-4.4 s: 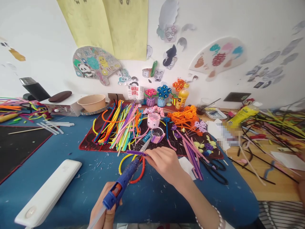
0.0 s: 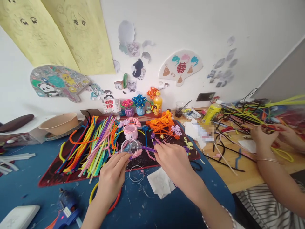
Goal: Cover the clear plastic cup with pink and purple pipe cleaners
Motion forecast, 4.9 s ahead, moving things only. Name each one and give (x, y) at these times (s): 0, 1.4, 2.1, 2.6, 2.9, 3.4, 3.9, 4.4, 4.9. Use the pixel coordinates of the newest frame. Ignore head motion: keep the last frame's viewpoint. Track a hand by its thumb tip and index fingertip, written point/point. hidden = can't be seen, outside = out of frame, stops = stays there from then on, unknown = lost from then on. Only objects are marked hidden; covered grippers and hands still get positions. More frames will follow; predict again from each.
short purple pipe cleaner piece: (149, 149) (135, 158) (138, 174) (139, 168) stops
clear plastic cup with pink and purple stripes: (131, 149) (128, 165) (128, 181) (131, 174) stops
left hand: (127, 160)/(132, 157) (120, 168)/(127, 168) (120, 172)/(127, 169) (122, 168)/(127, 168) (122, 169)/(129, 166) (121, 171)/(129, 168) stops
right hand: (160, 151)/(159, 155) (137, 159)/(136, 155) (135, 177)/(133, 162) (142, 170)/(143, 170) (142, 168)/(142, 168) (141, 169)/(140, 169) (140, 170)/(139, 171) (143, 169)/(142, 169) (139, 169)/(139, 168)

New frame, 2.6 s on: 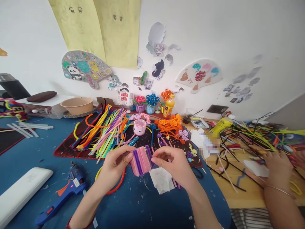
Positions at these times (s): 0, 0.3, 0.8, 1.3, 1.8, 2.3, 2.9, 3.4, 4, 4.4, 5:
short purple pipe cleaner piece: (150, 157) (150, 157) (149, 157) (149, 157) (149, 157) (149, 157) (148, 155) (147, 157) (147, 163) stops
right hand: (152, 159)/(152, 160) (152, 158)/(151, 158) (150, 158)/(149, 159) (150, 159)/(149, 160) (154, 158)/(152, 159) (149, 158)/(149, 158) (148, 156)/(148, 157) (155, 149)/(154, 150) (144, 157)/(142, 154) (143, 170)/(141, 151) (144, 165)/(142, 147)

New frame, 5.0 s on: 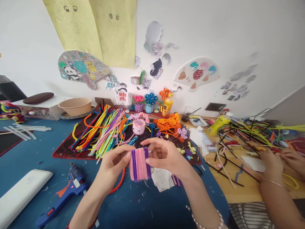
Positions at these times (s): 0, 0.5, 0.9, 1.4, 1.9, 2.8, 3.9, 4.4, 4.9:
short purple pipe cleaner piece: (148, 163) (146, 159) (145, 159) (145, 157) (145, 155) (147, 156) (149, 163) (153, 131) (152, 126)
clear plastic cup with pink and purple stripes: (141, 164) (143, 159) (142, 158) (143, 157) (142, 155) (142, 156) (142, 163) (149, 130) (149, 123)
left hand: (134, 152)/(138, 151) (144, 153)/(144, 148) (143, 153)/(144, 147) (143, 152)/(144, 146) (144, 155)/(143, 143) (143, 151)/(146, 144) (144, 158)/(147, 150) (150, 124)/(152, 123) (151, 120)/(150, 122)
right hand: (143, 164)/(141, 146) (146, 161)/(143, 143) (145, 160)/(143, 141) (146, 165)/(142, 141) (145, 170)/(141, 138) (144, 161)/(142, 141) (145, 154)/(146, 143) (150, 131)/(151, 118) (148, 125)/(147, 109)

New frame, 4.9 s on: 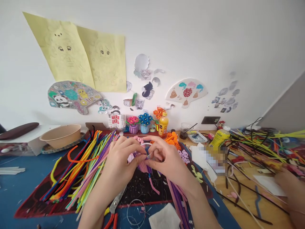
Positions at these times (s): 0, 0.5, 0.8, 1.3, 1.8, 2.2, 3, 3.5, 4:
short purple pipe cleaner piece: (148, 163) (148, 158) (151, 157) (155, 155) (153, 158) (153, 160) (151, 160) (150, 166) (159, 204)
clear plastic cup with pink and purple stripes: (145, 158) (146, 157) (147, 155) (149, 155) (146, 159) (145, 161) (143, 161) (142, 166) (154, 203)
left hand: (146, 154)/(146, 157) (143, 148)/(147, 145) (145, 143)/(144, 152) (148, 140)/(145, 150) (146, 142)/(140, 155) (146, 144)/(139, 155) (144, 142)/(138, 154) (142, 147)/(136, 159) (144, 190)/(146, 175)
right hand: (143, 163)/(141, 141) (145, 159)/(145, 137) (148, 146)/(149, 136) (151, 169)/(151, 136) (152, 173)/(148, 142) (150, 176)/(147, 144) (149, 181)/(149, 140) (151, 179)/(148, 143) (154, 199)/(159, 197)

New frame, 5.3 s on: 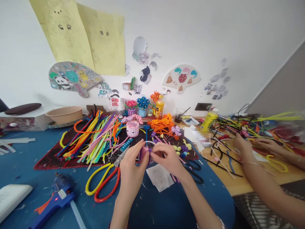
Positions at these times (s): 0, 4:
short purple pipe cleaner piece: (149, 156) (142, 151)
clear plastic cup with pink and purple stripes: (147, 155) (139, 150)
left hand: (146, 152)/(146, 143) (137, 165)/(134, 157)
right hand: (149, 153)/(151, 158) (142, 143)/(147, 152)

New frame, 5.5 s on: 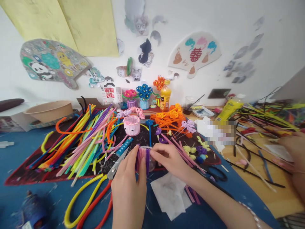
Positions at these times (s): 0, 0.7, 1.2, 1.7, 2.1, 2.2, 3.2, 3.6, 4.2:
short purple pipe cleaner piece: (148, 161) (150, 165) (149, 166) (145, 164) (146, 164) (146, 164) (146, 169) (146, 166) (150, 159)
clear plastic cup with pink and purple stripes: (145, 160) (145, 164) (143, 166) (142, 160) (143, 160) (143, 160) (143, 163) (142, 163) (151, 158)
left hand: (143, 158)/(138, 147) (129, 191)/(136, 178) (133, 161)/(133, 152) (140, 159)/(137, 145) (143, 160)/(141, 147) (142, 161)/(142, 149) (142, 162)/(146, 158) (131, 156)/(134, 150) (146, 174)/(143, 141)
right hand: (148, 153)/(151, 160) (144, 165)/(155, 164) (149, 156)/(154, 165) (146, 161)/(146, 165) (146, 162)/(146, 170) (146, 162)/(145, 169) (144, 166)/(145, 161) (148, 163)/(148, 162) (160, 149)/(156, 152)

